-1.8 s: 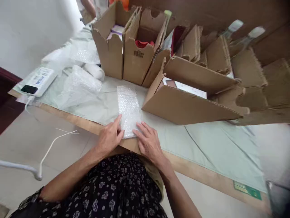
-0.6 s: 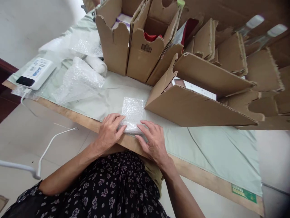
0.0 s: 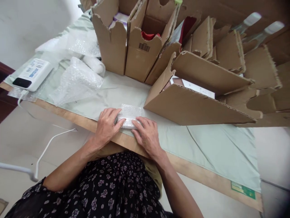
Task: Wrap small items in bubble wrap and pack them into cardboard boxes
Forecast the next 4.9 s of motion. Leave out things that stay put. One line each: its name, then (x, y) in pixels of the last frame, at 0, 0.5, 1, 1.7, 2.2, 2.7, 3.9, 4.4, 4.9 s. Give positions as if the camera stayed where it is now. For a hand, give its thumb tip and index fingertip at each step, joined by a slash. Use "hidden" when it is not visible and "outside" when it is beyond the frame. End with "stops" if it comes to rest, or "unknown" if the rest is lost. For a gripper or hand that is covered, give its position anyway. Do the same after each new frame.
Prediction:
bubble wrap strip: (130, 118) (132, 132) (211, 155) (234, 109) (222, 111) (225, 110) outside (266, 189) (278, 184)
cardboard box with white carton: (197, 96) (197, 96) (197, 96) (205, 99) (208, 97) (192, 100) (246, 122) (243, 162) (259, 163)
left hand: (122, 118)/(122, 111) (133, 139)/(134, 131) (166, 148)/(177, 123) (179, 106)/(209, 87) (181, 106)/(212, 86) (172, 112)/(165, 83) (197, 141)/(191, 97) (207, 143)/(210, 122) (223, 140)/(222, 125)
right hand: (133, 129)/(131, 121) (139, 140)/(141, 127) (205, 157)/(204, 142) (240, 106)/(235, 106) (225, 105)/(228, 110) (219, 129)/(227, 113) (251, 164)/outside (217, 189)/(262, 198) (236, 173)/(253, 171)

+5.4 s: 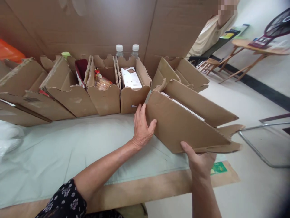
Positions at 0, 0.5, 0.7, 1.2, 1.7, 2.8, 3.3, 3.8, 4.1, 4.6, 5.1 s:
cardboard box with white carton: (187, 121) (185, 122) (184, 121) (178, 108) (166, 88) (156, 82) stops
cardboard box with white carton: (134, 86) (134, 86) (134, 86) (134, 86) (134, 86) (171, 149) (149, 139) (98, 112) (93, 114) stops
bubble wrap sheet: outside outside outside outside outside outside outside outside outside (34, 146) (113, 177)
left hand: (156, 120)/(147, 103) (154, 123)/(151, 109) (156, 125)/(152, 110) (148, 120)/(147, 112) (151, 121)/(149, 112) (112, 159)/(115, 151) (113, 157)/(107, 136) (82, 140)/(69, 122) (81, 177)/(88, 161) (66, 186)/(70, 166) (44, 199)/(76, 167)
right hand: (178, 139)/(197, 130) (164, 148)/(193, 140) (162, 148)/(190, 143) (158, 146)/(166, 134) (152, 120)/(157, 106) (213, 196)/(207, 180) (159, 166)/(164, 159) (124, 142)/(130, 130) (55, 160)/(57, 157) (1, 166)/(17, 147) (140, 189)/(141, 177)

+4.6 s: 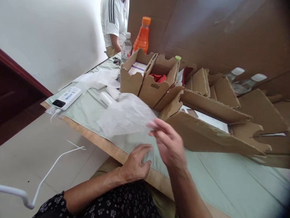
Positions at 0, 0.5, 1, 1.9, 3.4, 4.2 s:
bubble wrap sheet: (127, 116) (166, 179) (161, 165) (161, 163) (166, 153) (165, 160)
left hand: (148, 161)/(155, 149) (152, 164)/(155, 152) (148, 178)/(150, 163) (155, 201)/(161, 165) (161, 152)/(164, 136) (163, 164)/(168, 152)
right hand: (154, 130)/(152, 121) outside/(215, 208) (201, 172)/(200, 161) (202, 208)/(194, 202) (201, 169)/(214, 160) (274, 132)/(260, 125)

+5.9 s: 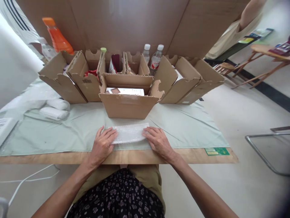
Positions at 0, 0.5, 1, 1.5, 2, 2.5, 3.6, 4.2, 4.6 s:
cardboard box with white carton: (129, 97) (129, 97) (129, 97) (129, 97) (129, 97) (129, 97) (129, 97) (133, 94) (134, 93)
bubble wrap sheet: (130, 133) (135, 142) (134, 141) (134, 138) (133, 137) (131, 134) (162, 78) (152, 92) (150, 90)
left hand: (109, 140)/(119, 134) (132, 155)/(136, 158) (127, 152)/(130, 152) (129, 147)/(129, 139) (126, 140)/(128, 137) (126, 144)/(124, 139) (131, 103)/(130, 89) (137, 100)/(124, 103) (137, 100)/(124, 101)
right hand: (149, 137)/(141, 135) (144, 159)/(136, 142) (142, 152)/(139, 151) (139, 154)/(135, 148) (139, 145)/(138, 135) (137, 141)/(134, 135) (167, 83)/(170, 76) (155, 88)/(157, 89) (152, 93)/(148, 93)

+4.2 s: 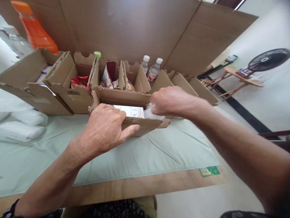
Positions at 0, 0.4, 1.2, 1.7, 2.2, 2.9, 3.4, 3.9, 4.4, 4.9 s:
cardboard box with white carton: (131, 115) (132, 114) (131, 114) (131, 114) (128, 117) (175, 121) (159, 141) (168, 135) (162, 125) (169, 125)
bubble wrap sheet: (152, 112) (150, 109) (150, 112) (146, 112) (149, 114) (205, 124) (183, 142) (184, 123) (173, 108) (173, 105)
left hand: (137, 125)/(120, 125) (135, 124)/(119, 122) (134, 122)/(121, 121) (133, 121)/(121, 120) (106, 125)/(94, 106) (123, 152)/(111, 120) (124, 157)/(111, 132) (141, 173)/(137, 147) (150, 180)/(151, 153) (163, 190)/(165, 159)
right hand: (156, 109)/(157, 109) (152, 114)/(147, 112) (150, 115)/(145, 113) (147, 112)/(145, 114) (154, 130)/(153, 121) (181, 148)/(185, 131) (172, 153)/(180, 133) (180, 135)/(178, 123) (174, 117)/(174, 104) (178, 116)/(171, 104)

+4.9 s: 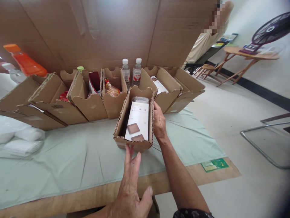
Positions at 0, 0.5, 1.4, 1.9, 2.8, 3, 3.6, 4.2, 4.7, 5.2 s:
cardboard box with white carton: (137, 120) (146, 111) (137, 88) stops
bubble wrap sheet: (141, 100) (142, 92) (134, 77) hidden hidden hidden hidden hidden hidden hidden
cardboard box with snack bag: (113, 92) (113, 92) (113, 92) (113, 96) (127, 144) (117, 127) (129, 112) (121, 112) stops
small bubble wrap roll: (30, 134) (30, 134) (30, 134) (30, 134) (30, 134) (30, 134) (30, 134) (30, 134) (59, 151) (109, 178)
left hand: (149, 188)/(140, 154) (158, 165)/(155, 137) (132, 151)/(135, 140) (107, 166)/(111, 158) (101, 161)/(100, 152) (96, 147)/(94, 139) (105, 138)/(99, 121) (89, 161)/(92, 150) (86, 161)/(90, 150) (106, 181)/(98, 159)
right hand: (154, 110)/(151, 100) (162, 112)/(151, 112) (153, 114)/(150, 112) (119, 105)/(118, 104) (146, 165)/(145, 156) (135, 144)/(138, 135) (142, 133)/(146, 128) (50, 138)/(47, 141) (62, 138)/(65, 137) (109, 165)/(112, 162)

